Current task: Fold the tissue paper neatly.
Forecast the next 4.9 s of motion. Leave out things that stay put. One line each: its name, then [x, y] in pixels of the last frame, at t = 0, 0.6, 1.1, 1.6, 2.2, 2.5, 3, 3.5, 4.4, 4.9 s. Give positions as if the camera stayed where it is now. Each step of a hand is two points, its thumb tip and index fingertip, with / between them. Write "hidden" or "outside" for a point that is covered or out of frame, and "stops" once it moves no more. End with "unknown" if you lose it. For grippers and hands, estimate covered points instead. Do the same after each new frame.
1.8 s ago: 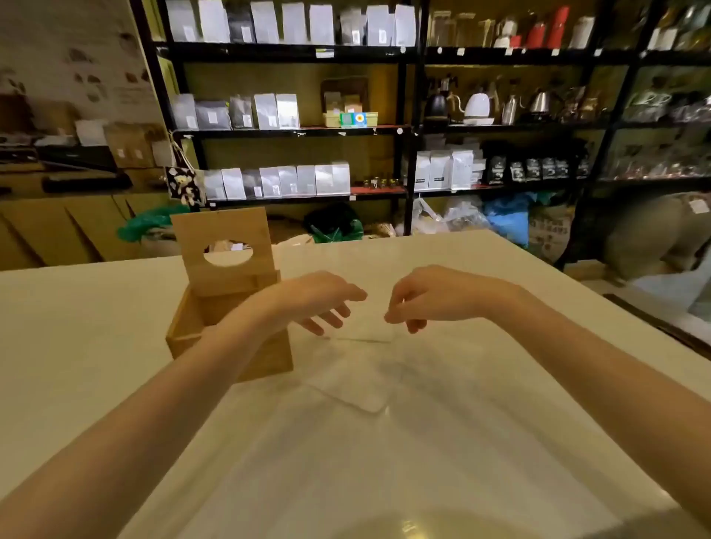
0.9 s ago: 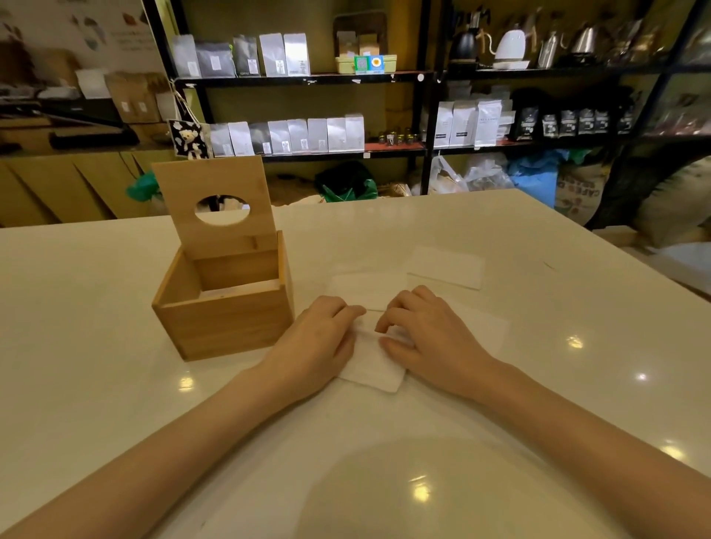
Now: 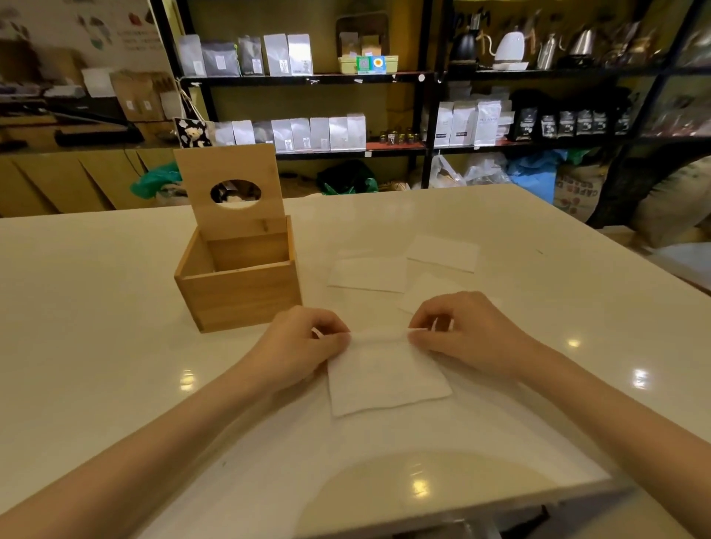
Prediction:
white tissue sheet: [428, 292] [428, 292] [461, 303] [458, 297] [398, 325] [384, 362] [382, 364] [378, 384] stops
white tissue sheet: [369, 273] [369, 273] [369, 273] [369, 273] [369, 273] [369, 273] [369, 273] [369, 273] [373, 271] [379, 239]
left hand: [350, 332]/[356, 336] [430, 266]/[436, 254] [442, 273]/[442, 269] [434, 261]/[437, 260] [363, 282]/[372, 278] [348, 329]/[354, 331] [348, 332]/[349, 326] [384, 245]/[394, 212] [360, 259]/[359, 251] [362, 231]/[362, 230]
right hand: [410, 333]/[410, 338] [470, 273]/[458, 254] [487, 289]/[480, 287] [486, 284]/[486, 283] [428, 287]/[425, 285] [411, 327]/[409, 331] [413, 332]/[411, 322] [408, 242]/[404, 213] [390, 254]/[386, 253] [401, 228]/[398, 229]

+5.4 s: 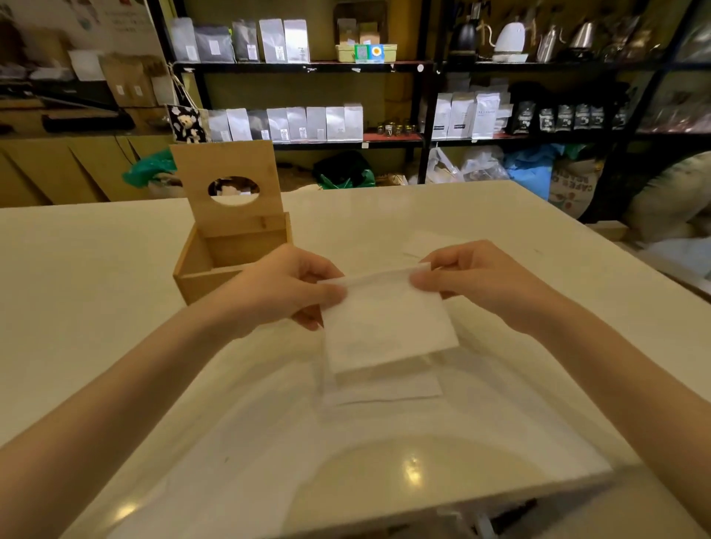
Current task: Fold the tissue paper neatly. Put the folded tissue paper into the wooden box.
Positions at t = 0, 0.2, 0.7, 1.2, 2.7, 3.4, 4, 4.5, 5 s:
white tissue sheet: [387, 318] [382, 359] [381, 365] [377, 369] [377, 369] hidden hidden hidden hidden
white tissue sheet: [427, 244] [427, 244] [427, 244] [427, 244] [433, 252] [379, 360] [381, 365] [382, 367] [321, 323]
left hand: [350, 288]/[358, 294] [346, 328]/[352, 333] [348, 338]/[347, 314] [425, 258]/[427, 241] [416, 215]/[421, 223] [351, 324]/[355, 331] [344, 324]/[353, 299] [347, 341]/[351, 321] [290, 300]/[296, 294]
right hand: [408, 279]/[405, 286] [411, 318]/[412, 322] [413, 333]/[412, 328] [463, 256]/[461, 248] [462, 222]/[458, 237] [407, 324]/[408, 334] [412, 327]/[399, 294] [411, 345]/[405, 326] [363, 304]/[362, 301]

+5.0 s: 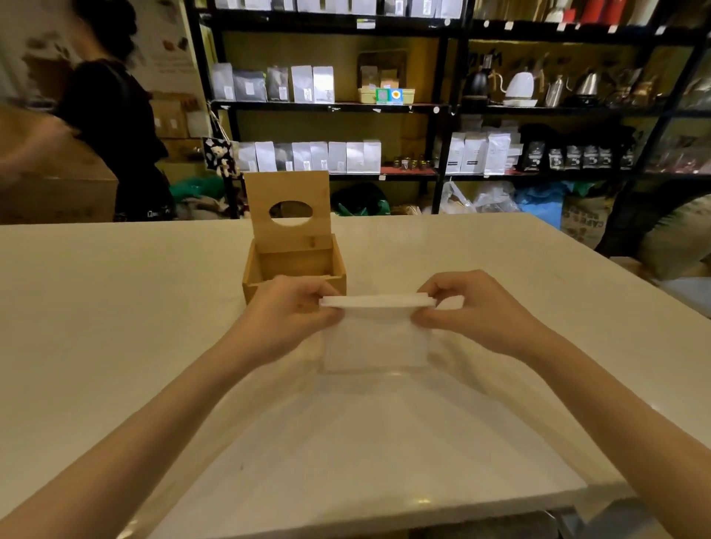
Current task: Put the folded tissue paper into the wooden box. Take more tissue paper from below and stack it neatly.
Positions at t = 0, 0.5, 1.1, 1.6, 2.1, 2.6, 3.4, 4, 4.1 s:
white tissue sheet: [377, 328] [298, 258] [300, 279] [299, 285] [297, 285] [295, 279] [307, 274] [307, 274] hidden
left hand: [349, 306]/[356, 301] [264, 227]/[262, 229] [273, 263]/[269, 265] [266, 261]/[264, 266] [280, 251]/[273, 280] [284, 238]/[268, 294] [284, 228]/[277, 235] [317, 306]/[285, 216] [335, 360]/[298, 263]
right hand: [412, 313]/[412, 310] [329, 228]/[331, 230] [322, 250]/[321, 255] [329, 254]/[331, 256] [316, 252]/[320, 277] [310, 230]/[316, 272] [326, 214]/[326, 217] [380, 293]/[398, 229] [398, 334]/[423, 265]

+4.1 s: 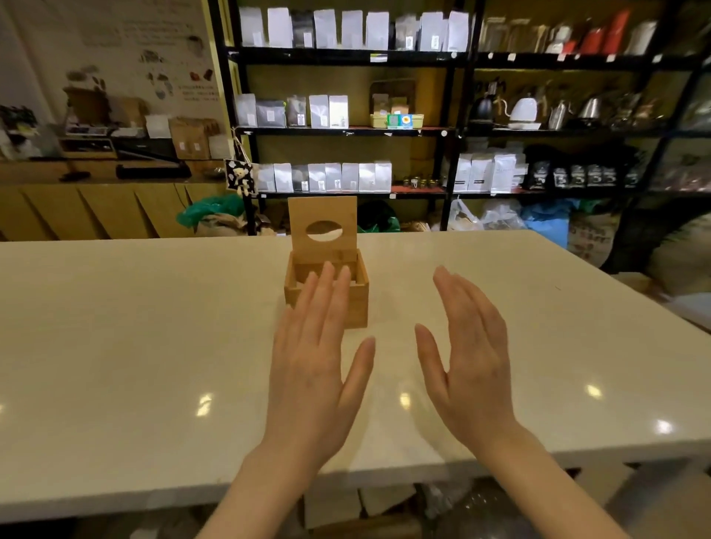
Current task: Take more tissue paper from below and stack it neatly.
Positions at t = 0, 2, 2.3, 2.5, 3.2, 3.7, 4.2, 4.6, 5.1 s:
stack of white tissues: hidden hidden hidden [342, 509] outside [361, 457] [339, 360] [337, 353] [337, 352]
stack of white tissues: hidden [374, 493] [374, 495] [382, 493] outside [483, 402] [431, 357] [429, 358] [425, 317]
right hand: [420, 320]/[438, 269] [377, 488]/[373, 458] [379, 480]/[374, 461] [388, 479]/[382, 469] outside [470, 369]/[484, 378] [412, 339]/[419, 342] [414, 343]/[397, 324] [418, 302]/[397, 277]

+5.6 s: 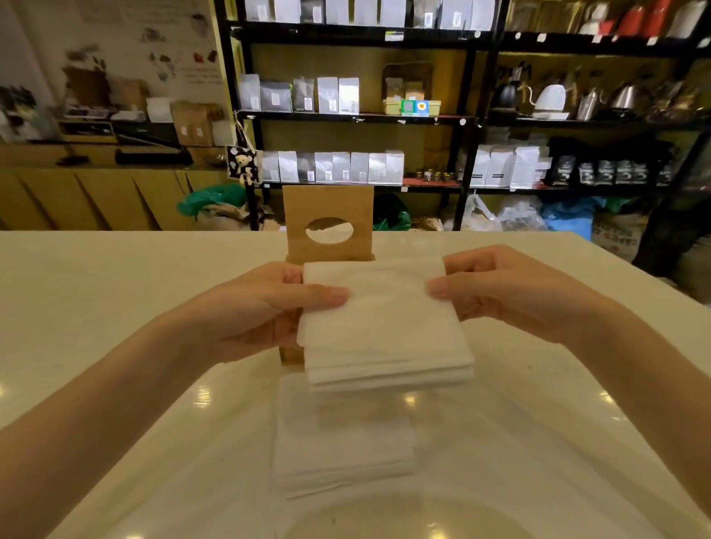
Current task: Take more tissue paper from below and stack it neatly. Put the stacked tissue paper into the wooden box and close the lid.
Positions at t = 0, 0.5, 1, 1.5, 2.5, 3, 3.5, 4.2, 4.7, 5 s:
stack of white tissues: [344, 433] [344, 433] [344, 433] [335, 484] [331, 490] [300, 326] [317, 247] [334, 276] hidden hidden
stack of white tissues: [383, 322] [346, 394] [344, 407] [344, 410] [347, 422] [337, 285] [333, 244] [340, 283] [335, 295] [339, 305]
left hand: [354, 301]/[365, 300] [307, 376]/[323, 378] [309, 382]/[323, 376] [306, 399]/[313, 375] [301, 438]/[304, 395] [282, 289]/[289, 247] [305, 237]/[304, 243] [315, 282]/[300, 283] [315, 287]/[300, 290] [318, 296]/[304, 303]
right hand: [429, 295]/[409, 297] [378, 373]/[372, 380] [374, 376]/[377, 383] [375, 385]/[367, 347] [379, 429]/[378, 385] [379, 294]/[364, 250] [351, 229]/[355, 246] [352, 263]/[358, 271] [353, 276]/[366, 291] [352, 285]/[365, 297]

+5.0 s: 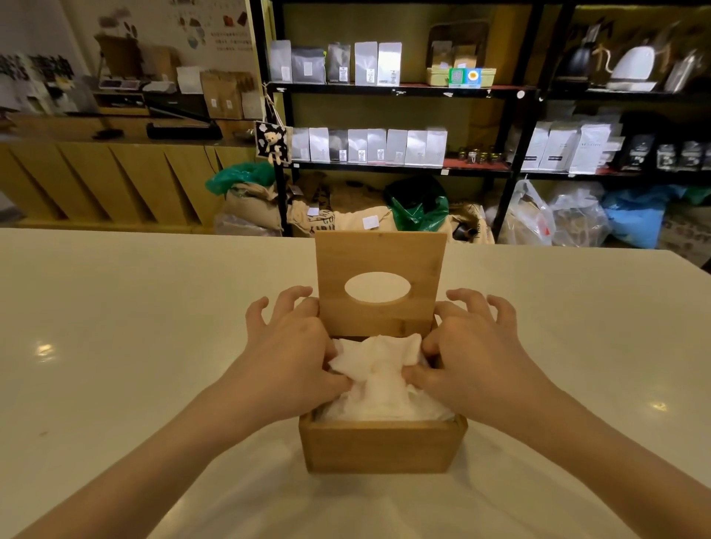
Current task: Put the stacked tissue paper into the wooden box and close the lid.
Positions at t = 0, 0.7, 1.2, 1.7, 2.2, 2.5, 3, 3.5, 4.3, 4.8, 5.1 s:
stack of white tissues: [381, 380] [387, 388] [381, 387] [382, 393] [387, 392] [381, 392] [380, 390] [379, 391] [383, 400] stops
wooden box lid with oval hole: [378, 286] [378, 286] [378, 286] [378, 286] [378, 286] [378, 286] [378, 286] [378, 286] [378, 286] [381, 313] [380, 361]
left hand: [354, 368]/[335, 369] [364, 360]/[367, 346] [363, 401]/[352, 330] [375, 387]/[366, 335] [386, 400]/[378, 355] [361, 388]/[358, 338] [351, 415]/[348, 347] [355, 391]/[358, 354] [383, 278]/[365, 188] [367, 302]/[372, 267] [360, 382]/[373, 349]
right hand: [400, 356]/[415, 369] [415, 354]/[395, 340] [409, 409]/[401, 338] [399, 391]/[388, 339] [377, 400]/[372, 355] [403, 395]/[394, 338] [415, 409]/[415, 363] [394, 387]/[386, 362] [401, 283]/[408, 194] [424, 294]/[407, 280] [425, 380]/[406, 334]

